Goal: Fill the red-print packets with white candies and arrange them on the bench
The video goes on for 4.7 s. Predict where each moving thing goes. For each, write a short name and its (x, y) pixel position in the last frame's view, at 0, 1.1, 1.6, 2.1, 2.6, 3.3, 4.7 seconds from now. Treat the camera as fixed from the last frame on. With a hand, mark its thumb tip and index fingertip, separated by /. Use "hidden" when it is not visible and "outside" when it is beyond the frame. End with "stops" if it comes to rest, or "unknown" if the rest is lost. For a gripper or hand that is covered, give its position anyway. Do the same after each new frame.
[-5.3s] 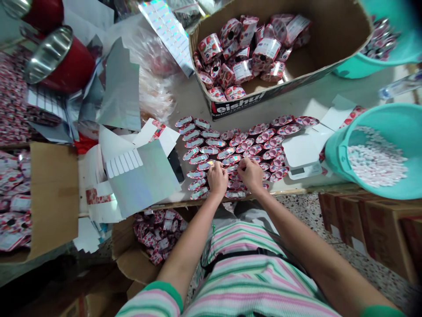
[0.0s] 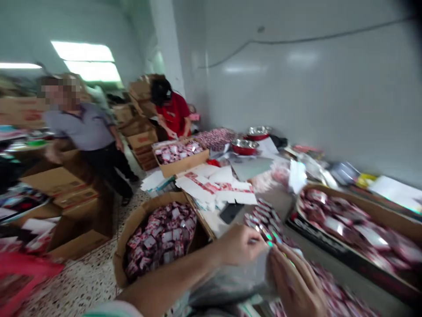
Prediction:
holographic sticker sheet: (234, 277) (228, 285) (223, 260) (223, 243) (221, 187) (223, 180) (223, 180)
holographic sticker strip: hidden hidden hidden hidden (296, 253) (290, 266) (282, 277)
left hand: (269, 251)/(266, 261) (267, 249)/(264, 263) (263, 224)/(262, 236) (261, 211)/(258, 220) (234, 162)/(233, 161) (285, 245)/(288, 257) (276, 265)/(274, 268)

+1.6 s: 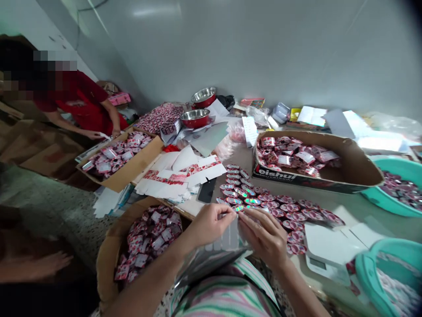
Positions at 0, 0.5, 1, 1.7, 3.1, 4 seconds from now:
holographic sticker sheet: (212, 254) (208, 235) (186, 174) (186, 165) stops
holographic sticker strip: hidden hidden (267, 213) (266, 221) (261, 223) (262, 225)
left hand: (235, 214)/(238, 224) (229, 195)/(229, 204) (187, 145)/(185, 144) (257, 204)/(261, 211) (254, 218)/(253, 221) (254, 219)/(251, 223)
right hand: (247, 226)/(239, 216) (240, 210)/(234, 203) (272, 217)/(273, 217) (275, 227)/(275, 232) (270, 227)/(269, 230) (269, 228)/(270, 232)

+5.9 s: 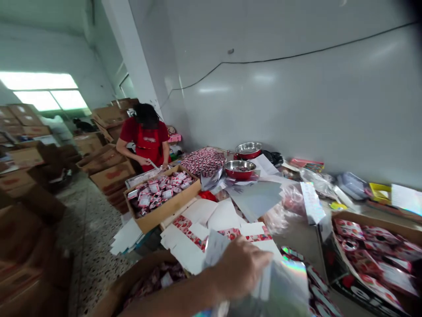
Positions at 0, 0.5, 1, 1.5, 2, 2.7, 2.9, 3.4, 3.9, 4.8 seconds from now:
holographic sticker sheet: (267, 286) outside outside outside (235, 244) (235, 239) stops
left hand: (268, 267)/(274, 265) outside outside (302, 310)/(309, 305) (248, 217)/(244, 208) outside outside outside outside outside

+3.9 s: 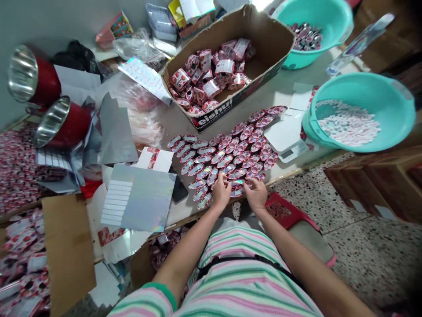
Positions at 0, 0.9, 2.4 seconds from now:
left hand: (229, 184)/(228, 179) (228, 184)/(229, 179) (172, 192)/(170, 191)

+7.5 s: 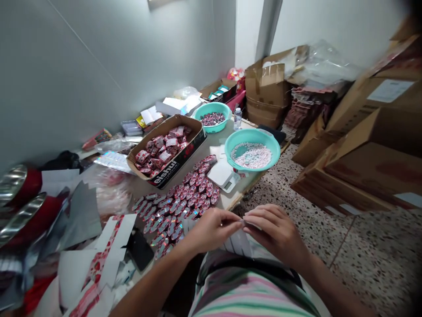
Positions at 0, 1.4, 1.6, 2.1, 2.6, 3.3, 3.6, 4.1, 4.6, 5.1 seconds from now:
holographic sticker sheet: (231, 241) (232, 238) (216, 230) (133, 242) (137, 233) stops
holographic sticker strip: hidden hidden hidden (202, 216) (195, 222) (205, 214) (207, 212) (209, 216) stops
left hand: (244, 224)/(246, 230) (216, 210)/(223, 218) (182, 215)/(188, 222) (91, 229)/(84, 226) (195, 227)/(195, 217) (200, 217)/(203, 215) (203, 214)/(206, 214) (206, 220)/(206, 221) stops
right hand: (250, 228)/(244, 221) (229, 212)/(223, 213) (219, 217)/(215, 219) (206, 212)/(210, 208) (197, 220)/(201, 216) (206, 208)/(211, 207) (206, 207)/(210, 208) (210, 211)/(214, 211) stops

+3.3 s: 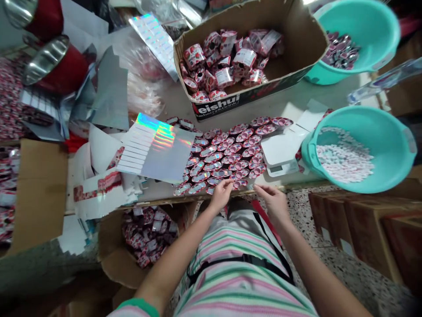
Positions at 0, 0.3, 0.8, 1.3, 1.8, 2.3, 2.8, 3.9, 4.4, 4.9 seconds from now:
holographic sticker sheet: (157, 148) (157, 148) (157, 148) (157, 148) (157, 148) (157, 148) (157, 148) hidden hidden (160, 132)
left hand: (234, 184)/(235, 182) (243, 188)/(243, 186) (235, 187)/(234, 188) stops
right hand: (254, 187)/(255, 186) (254, 186)/(254, 186) (246, 183)/(246, 182) (245, 183)/(246, 182) (245, 182)/(246, 181) (245, 182)/(246, 182) (245, 181)/(252, 186) (263, 200)/(266, 199) (263, 204)/(263, 204) (259, 197)/(260, 192)

